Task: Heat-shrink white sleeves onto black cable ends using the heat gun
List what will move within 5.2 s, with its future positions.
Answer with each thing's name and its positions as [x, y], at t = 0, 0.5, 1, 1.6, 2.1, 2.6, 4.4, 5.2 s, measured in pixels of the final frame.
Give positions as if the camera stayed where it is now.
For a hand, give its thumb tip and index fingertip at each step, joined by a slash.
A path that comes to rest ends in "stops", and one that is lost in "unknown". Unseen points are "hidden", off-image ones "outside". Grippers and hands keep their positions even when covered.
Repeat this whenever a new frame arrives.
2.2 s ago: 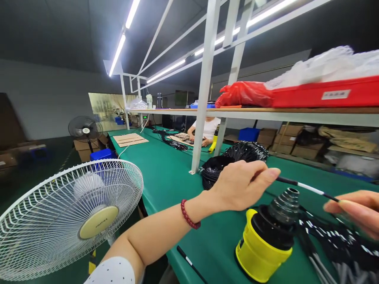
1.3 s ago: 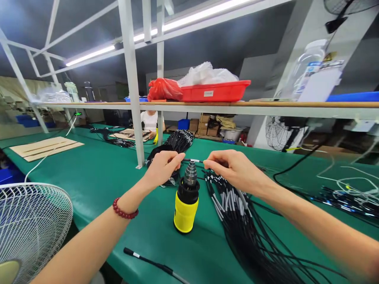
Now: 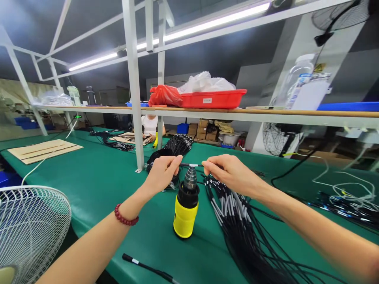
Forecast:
black cable with white sleeve: [193, 165] [194, 163] [194, 162] [193, 163] [191, 161] [192, 164] [187, 195] [194, 165]
left hand: [183, 155]/[175, 174] [185, 158]/[178, 169] [184, 159]/[181, 161] [185, 156]/[177, 171] [183, 159]/[180, 162] [182, 152]/[175, 172] [182, 191]/[178, 199] [185, 160]/[178, 172]
right hand: [202, 160]/[209, 177] [201, 162]/[207, 173] [201, 164]/[207, 171] [202, 163]/[204, 175] [201, 163]/[203, 169] [201, 162]/[204, 177] unknown

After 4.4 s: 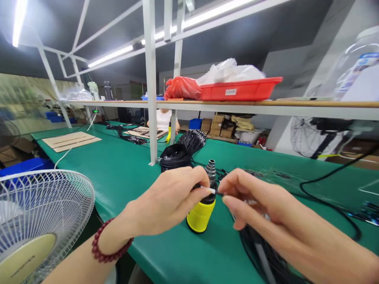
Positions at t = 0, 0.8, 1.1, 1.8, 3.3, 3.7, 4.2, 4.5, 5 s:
black cable with white sleeve: [214, 191] [216, 161] stops
left hand: [208, 186]/[203, 194] [206, 155]/[198, 168] [206, 155]/[200, 164] [207, 151]/[199, 167] [209, 152]/[200, 165] [205, 153]/[201, 162] [208, 154]/[203, 164] [207, 150]/[203, 162] [209, 154]/[204, 162]

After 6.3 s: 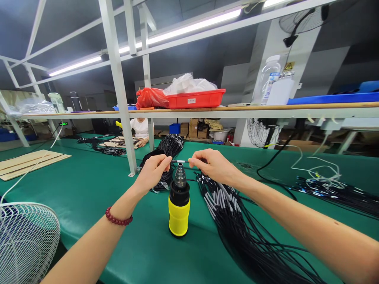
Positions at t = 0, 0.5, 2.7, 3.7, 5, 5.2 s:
yellow and black heat gun: [179, 204] [179, 204] [179, 204] [179, 204] [177, 197] [178, 194]
right hand: [188, 159]/[193, 170] [188, 161]/[193, 175] [243, 270]/[252, 229] [274, 246]/[266, 235] [268, 283]/[273, 261] outside/[283, 252]

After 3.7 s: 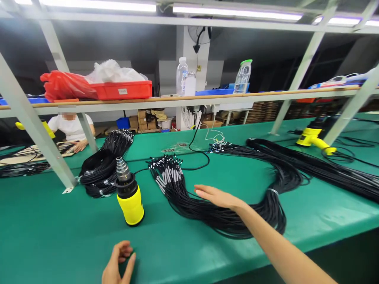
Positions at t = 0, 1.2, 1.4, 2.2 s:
yellow and black heat gun: [129, 195] [127, 190] stops
left hand: [131, 246]/[124, 238] [144, 210]/[134, 198] [144, 208]/[134, 196] [141, 207]/[134, 197]
right hand: [195, 191]/[193, 187] [197, 215]/[198, 201] [203, 217]/[201, 192] [202, 170]/[206, 171]

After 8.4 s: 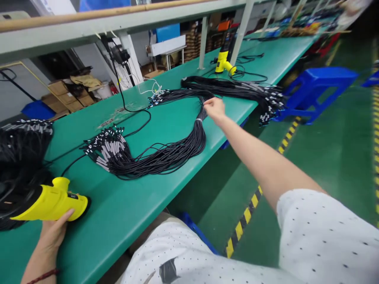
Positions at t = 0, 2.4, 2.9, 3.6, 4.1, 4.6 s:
yellow and black heat gun: [47, 203] [61, 196] [60, 196] [57, 197] stops
left hand: [81, 205]/[66, 193] [77, 205]/[68, 195] [74, 209]/[71, 191] [75, 207]/[72, 195] [69, 208]/[68, 194] [70, 207]/[70, 194]

